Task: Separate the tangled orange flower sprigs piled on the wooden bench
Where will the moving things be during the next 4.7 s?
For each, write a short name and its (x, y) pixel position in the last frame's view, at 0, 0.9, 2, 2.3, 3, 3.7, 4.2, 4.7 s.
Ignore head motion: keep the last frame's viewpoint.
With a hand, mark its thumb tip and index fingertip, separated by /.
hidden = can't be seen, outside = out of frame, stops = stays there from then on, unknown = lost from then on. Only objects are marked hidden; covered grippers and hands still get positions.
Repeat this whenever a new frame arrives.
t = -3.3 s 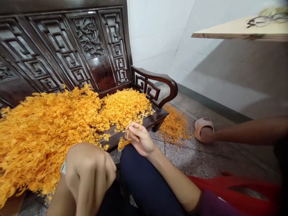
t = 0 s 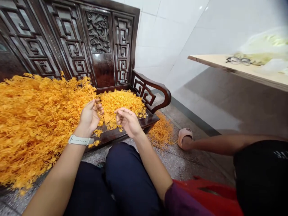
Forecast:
orange flower sprig: (103, 111) (121, 110) (104, 112) (113, 115) (96, 116) (97, 111) (105, 116) (93, 118)
left hand: (96, 99)/(100, 100) (120, 104)/(116, 100) (99, 102)/(98, 101) (113, 102)/(111, 103) (99, 98)/(99, 104) (97, 95)/(99, 99) (100, 96)/(101, 99) (89, 102)/(90, 102)
right hand: (120, 111)/(117, 113) (135, 123)/(135, 124) (126, 108)/(122, 105) (116, 117)/(117, 113) (107, 125)/(106, 126) (110, 122)/(110, 116) (123, 137)/(119, 143) (130, 109)/(126, 111)

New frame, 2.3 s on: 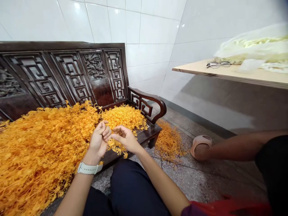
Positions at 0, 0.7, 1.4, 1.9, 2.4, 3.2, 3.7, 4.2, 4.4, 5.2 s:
orange flower sprig: (109, 134) (94, 138) (94, 133) (103, 135) (93, 139) (95, 139) (100, 138) (92, 136) (93, 138) (105, 128)
small orange floret: hidden hidden hidden hidden hidden hidden (111, 155) (149, 159) (134, 112) hidden
left hand: (108, 123)/(107, 123) (95, 121)/(96, 125) (93, 119)/(95, 122) (97, 118)/(98, 121) (89, 124)/(89, 125) (88, 122)/(89, 123) (92, 120)/(90, 120) (87, 127)/(84, 124) (89, 127)/(87, 125) (96, 116)/(97, 116)
right hand: (112, 136)/(113, 132) (104, 145)/(103, 146) (107, 142)/(107, 136) (118, 155)/(114, 162) (121, 128)/(119, 129) (108, 147)/(114, 151) (110, 155)/(115, 161) (149, 150)/(142, 154) (130, 103)/(128, 117) (109, 130)/(108, 124)

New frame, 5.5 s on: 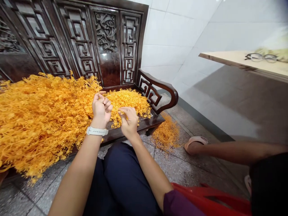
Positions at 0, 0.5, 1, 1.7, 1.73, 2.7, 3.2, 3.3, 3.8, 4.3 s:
orange flower sprig: (110, 108) (111, 112) (114, 108) (98, 112) (98, 112) (109, 114) (108, 117) (106, 113) (96, 116) (100, 111)
small orange floret: hidden hidden hidden (126, 162) (132, 168) hidden hidden hidden hidden hidden
small orange floret: hidden hidden hidden hidden hidden hidden (117, 131) (122, 142) (149, 96) hidden
left hand: (104, 93)/(104, 94) (113, 105)/(110, 100) (112, 97)/(113, 101) (92, 99)/(92, 102) (93, 99)/(92, 102) (100, 97)/(100, 99) (100, 100)/(98, 102) (96, 100)/(94, 102) (89, 101)/(88, 103) (86, 92)/(91, 98)
right hand: (120, 111)/(117, 111) (119, 125)/(115, 125) (122, 121)/(122, 120) (124, 170)/(122, 161) (130, 173)/(126, 163) (119, 122)/(120, 122) (117, 133)/(117, 140) (119, 142)/(118, 150) (128, 95)/(115, 102) (109, 118)/(112, 111)

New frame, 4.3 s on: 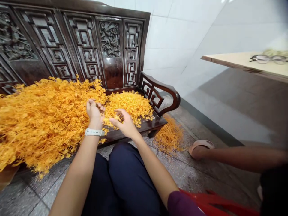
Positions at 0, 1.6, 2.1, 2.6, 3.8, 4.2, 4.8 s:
orange flower sprig: (104, 112) (112, 106) (113, 102) (111, 101) (106, 111) stops
small orange floret: hidden (129, 127) (128, 128) (124, 134) hidden hidden hidden
left hand: (91, 94)/(95, 99) (111, 95)/(113, 101) (113, 95)/(113, 100) (107, 96)/(107, 101) (95, 95)/(101, 102) unknown
right hand: (112, 118)/(115, 112) (127, 126)/(127, 127) (125, 128)/(126, 128) (122, 138)/(123, 141) (111, 116)/(113, 116) (130, 180)/(125, 177) (113, 119)/(114, 115)

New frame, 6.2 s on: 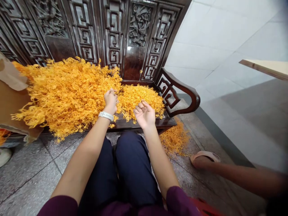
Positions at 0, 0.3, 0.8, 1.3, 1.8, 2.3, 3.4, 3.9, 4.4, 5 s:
orange flower sprig: (118, 100) (120, 106) (121, 107) (119, 107) (114, 105) (119, 104) (123, 107) (119, 102) (122, 103) (122, 106)
left hand: (112, 87)/(115, 93) (109, 89)/(114, 93) (108, 88)/(112, 91) (110, 91)/(110, 92) (104, 90)/(105, 91) (111, 90)/(112, 91) (114, 90)/(115, 91) (114, 85)/(116, 88) (123, 87)/(124, 92) (124, 90)/(125, 93)
right hand: (142, 103)/(143, 102) (132, 111)/(131, 111) (131, 116)/(132, 113) (129, 118)/(127, 122) (148, 160)/(155, 160) (128, 109)/(127, 106) (129, 123)/(131, 128) outside/(184, 203) (149, 98)/(147, 106) (159, 111)/(149, 116)

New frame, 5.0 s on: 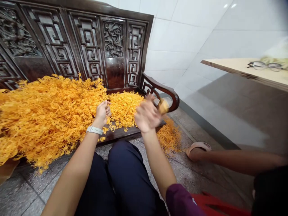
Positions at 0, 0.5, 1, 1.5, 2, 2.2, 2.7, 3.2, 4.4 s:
orange flower sprig: (108, 117) (115, 118) (138, 128) hidden hidden hidden hidden hidden hidden
left hand: (108, 101)/(109, 104) (115, 103)/(116, 103) (125, 109)/(126, 111) (121, 135)/(121, 130) (110, 130)/(109, 126) (103, 140)/(103, 134) (110, 134)/(108, 127) (118, 123)/(116, 115) (122, 126)/(119, 116)
right hand: (139, 120)/(132, 126) (124, 124)/(124, 122) (142, 124)/(141, 129) unknown

